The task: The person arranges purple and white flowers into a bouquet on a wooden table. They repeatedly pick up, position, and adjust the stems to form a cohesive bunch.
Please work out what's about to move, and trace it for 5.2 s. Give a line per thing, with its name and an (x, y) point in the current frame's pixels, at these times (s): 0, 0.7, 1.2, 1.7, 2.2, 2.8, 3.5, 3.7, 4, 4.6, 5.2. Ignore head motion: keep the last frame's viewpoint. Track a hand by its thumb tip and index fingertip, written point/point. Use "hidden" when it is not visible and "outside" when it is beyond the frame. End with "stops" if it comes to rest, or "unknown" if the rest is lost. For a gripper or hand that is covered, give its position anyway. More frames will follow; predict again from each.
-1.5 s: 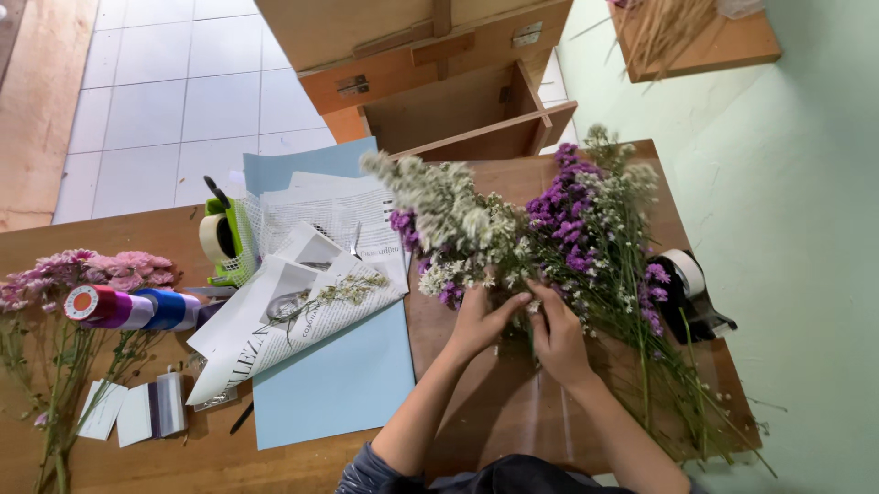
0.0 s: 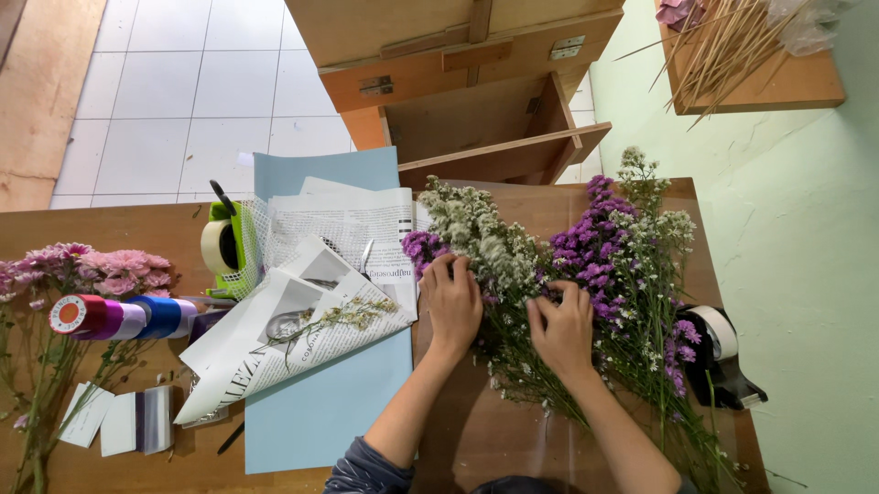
white flower sprig: (651, 254) (651, 254) (651, 254) (651, 254) (653, 254) (618, 243) (453, 242) (434, 249) (434, 234) (426, 258) (422, 283)
purple flower sprig: (429, 255) (446, 252) (462, 259) (452, 267) stops
left hand: (466, 275)/(469, 266) (478, 285)/(486, 273) (459, 332)/(463, 324) (466, 329)/(463, 313) (524, 343)/(528, 334) (567, 373)/(571, 366) (492, 320)/(491, 302) (469, 310)/(475, 292) (457, 317)/(464, 298) (463, 324)/(430, 310) (527, 374)/(523, 372)
right hand: (528, 302)/(536, 309) (514, 276)/(517, 257) (516, 315)/(512, 310) (505, 326)/(500, 312) (641, 350)/(672, 343) (658, 384)/(658, 383) (582, 401)/(599, 388) (613, 397)/(605, 430) (610, 392)/(600, 383) (556, 350)/(537, 341) (554, 344)/(536, 332)

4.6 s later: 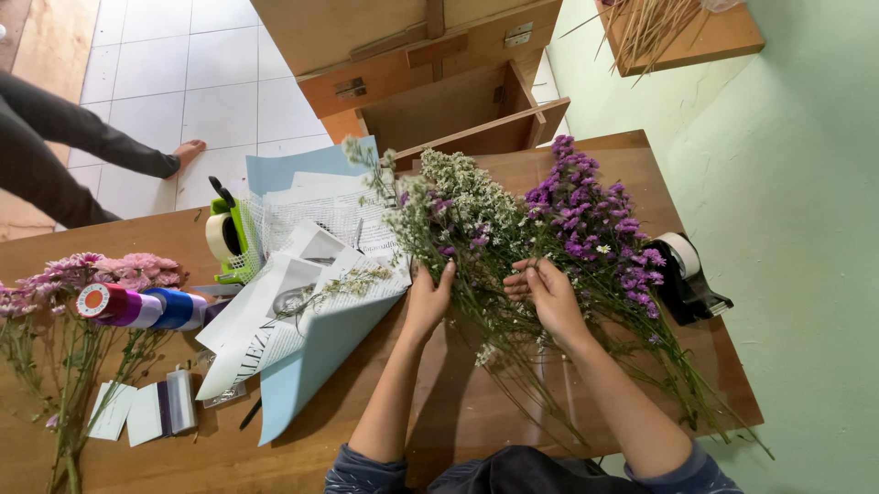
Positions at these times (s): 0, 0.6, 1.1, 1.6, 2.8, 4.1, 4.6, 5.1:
white flower sprig: (412, 224) (411, 244) stops
left hand: (449, 265)/(420, 264) (513, 304)/(509, 304) (496, 313)/(472, 300) (480, 319)/(463, 303) (532, 277)/(539, 276) (606, 271)/(618, 274) (609, 304)/(604, 294) (633, 328)/(635, 315)
right hand: (532, 271)/(515, 267) (530, 269)/(515, 263) (520, 297)/(513, 279) (580, 285)/(564, 270) (598, 291)/(581, 274) (675, 326)/(646, 314) (657, 333)/(647, 331) (649, 344)/(632, 340)

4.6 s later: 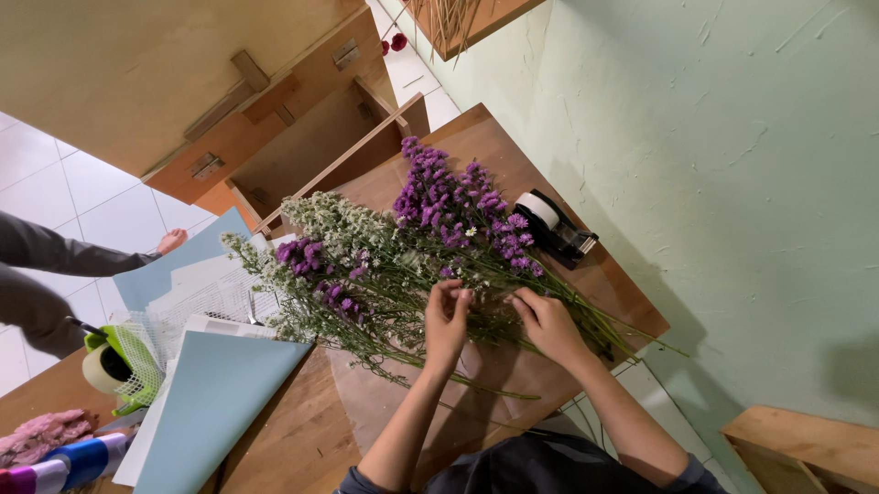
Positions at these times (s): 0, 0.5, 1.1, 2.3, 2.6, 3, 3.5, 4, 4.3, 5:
black tape dispenser: (554, 226) (554, 226) (554, 226) (554, 226) (553, 227) (599, 248) stops
left hand: (467, 292)/(462, 283) (490, 307)/(494, 292) (494, 308)/(494, 321) (403, 310)/(381, 320) (511, 276)/(509, 259) (531, 272)/(521, 254) (526, 260)/(532, 256) (462, 295)/(449, 289) (499, 276)/(503, 258) (504, 294)/(500, 288)
right hand: (513, 302)/(508, 303) (505, 317)/(495, 317) (536, 326)/(527, 319) (556, 295)/(566, 277) (567, 256)/(599, 227) (618, 277)/(649, 252) (559, 280)/(558, 275) (555, 275)/(557, 274) (553, 280)/(555, 276) (575, 263)/(575, 255)

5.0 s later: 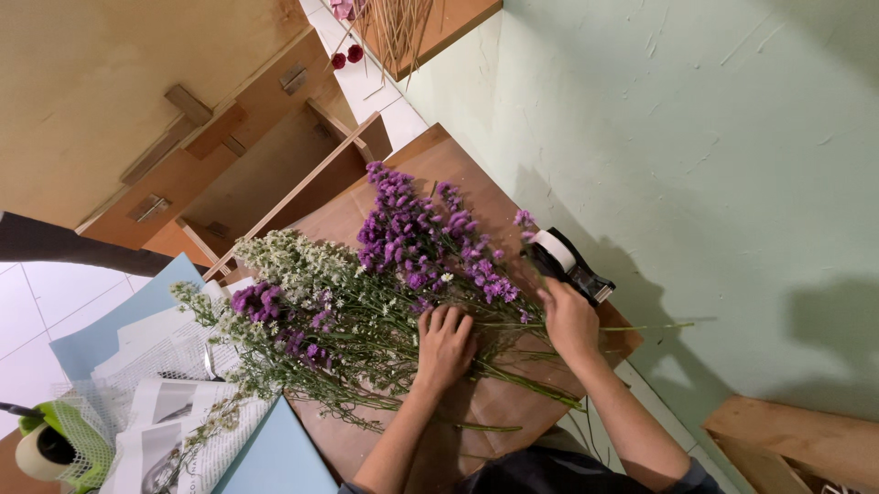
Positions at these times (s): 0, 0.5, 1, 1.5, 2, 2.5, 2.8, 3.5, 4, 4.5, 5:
bunch of purple flowers: (426, 235) (426, 234) (427, 233) (433, 238) (438, 239) (443, 248) (441, 246) (447, 252) (420, 222) stops
white flower sprig: hidden hidden hidden hidden hidden hidden hidden hidden hidden (427, 251) (395, 249)
left hand: (473, 331)/(467, 327) (503, 342)/(508, 331) (517, 324)/(509, 325) (526, 331)/(526, 324) (532, 325)/(530, 329) (538, 335)/(538, 336) (532, 336)/(542, 329) (550, 353)/(554, 354) (476, 313)/(483, 306) (445, 329)/(436, 315) (527, 347)/(533, 332)
right hand: (541, 294)/(541, 283) (533, 313)/(541, 306) (567, 348)/(566, 343) (583, 345)/(575, 342) (577, 342)/(568, 335) (584, 354)/(572, 345) (585, 346)/(578, 348) (591, 368)/(583, 370) (581, 351)/(572, 343) (620, 313)/(613, 311) (571, 306)/(569, 303)

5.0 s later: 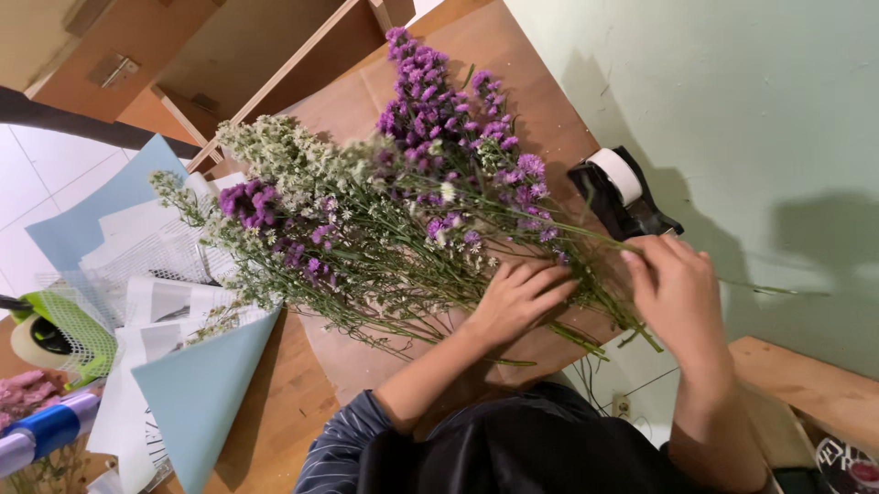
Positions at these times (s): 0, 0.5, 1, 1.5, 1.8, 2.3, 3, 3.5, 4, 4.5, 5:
bunch of white flowers: (305, 176) (305, 176) (305, 176) (305, 176) (305, 176) (305, 176) (305, 184) (296, 187) (304, 187) (292, 187) (289, 185)
bunch of purple flowers: (450, 121) (450, 121) (450, 121) (450, 121) (445, 138) (494, 112) (504, 113) stops
white flower sprig: (419, 185) (395, 66) (354, 154) (338, 171) (338, 171) (338, 171) (363, 123) (363, 157) stops
small purple flower sprig: hidden hidden hidden hidden hidden hidden (435, 244) (435, 244) (385, 239) (354, 260) (354, 260)
left hand: (561, 292)/(573, 277) (589, 286)/(589, 258) (402, 212)/(390, 201) (460, 251)/(455, 228) (454, 251)/(453, 235) (458, 239)/(452, 217) (371, 224)/(372, 201) (351, 207)/(342, 199) (340, 232)/(325, 218) (327, 238)/(325, 224) (308, 224)/(300, 214)
right hand: (631, 257)/(626, 251) (616, 207)/(603, 215) (524, 285)/(516, 271) (506, 257)/(510, 249) (531, 239)/(533, 210) (531, 234)/(542, 212) (522, 247)/(503, 218) (512, 243)/(501, 217) (417, 251)/(422, 242) (388, 231)/(380, 211) (398, 253)/(403, 243)

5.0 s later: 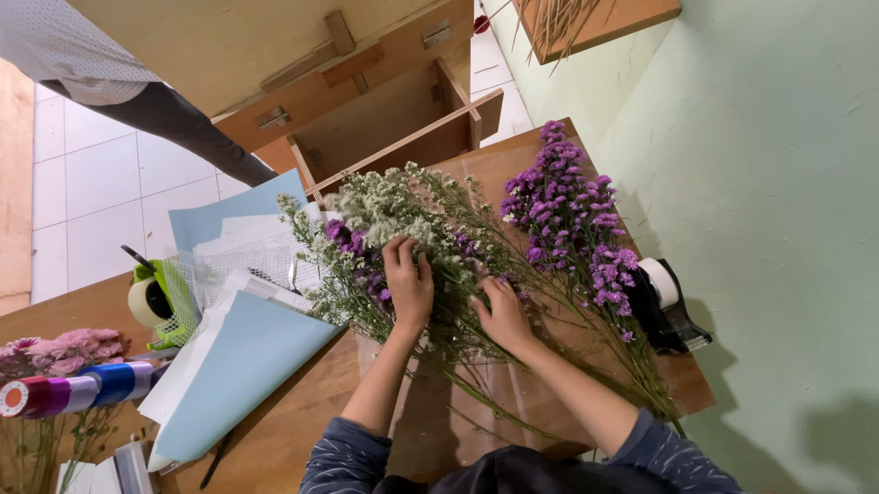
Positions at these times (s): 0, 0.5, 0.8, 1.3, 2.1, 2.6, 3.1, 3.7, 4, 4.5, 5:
bunch of white flowers: (405, 224) (423, 209) (418, 223) (408, 230) (404, 230) (406, 226) (405, 225) (404, 231) (404, 231) (406, 230) (396, 226)
white flower sprig: (467, 214) (467, 214) (467, 214) (467, 214) (466, 209) (437, 232) (439, 235) hidden hidden hidden hidden
small purple flower sprig: (483, 268) (483, 268) (483, 268) (483, 268) (483, 268) (483, 268) (483, 268) (529, 266) (498, 263) (534, 230) (439, 231)
left hand: (418, 253)/(418, 243) (440, 283)/(438, 275) (443, 285)/(436, 267) (441, 287)/(437, 281) (455, 303)/(446, 284) (466, 279)/(477, 263) (466, 287)/(470, 277) (460, 294)/(467, 283) (478, 296)/(473, 293) (484, 288)/(477, 282) (443, 292)/(442, 279)
right hand: (472, 297)/(476, 291) (477, 282)/(482, 274) (479, 284)/(478, 272) (462, 292)/(458, 280) (526, 270)/(515, 254) (490, 299)/(479, 288) (535, 315)/(537, 306) (531, 293)/(539, 285) (515, 305)/(516, 296) (559, 265)/(558, 258) (458, 271)/(461, 252)

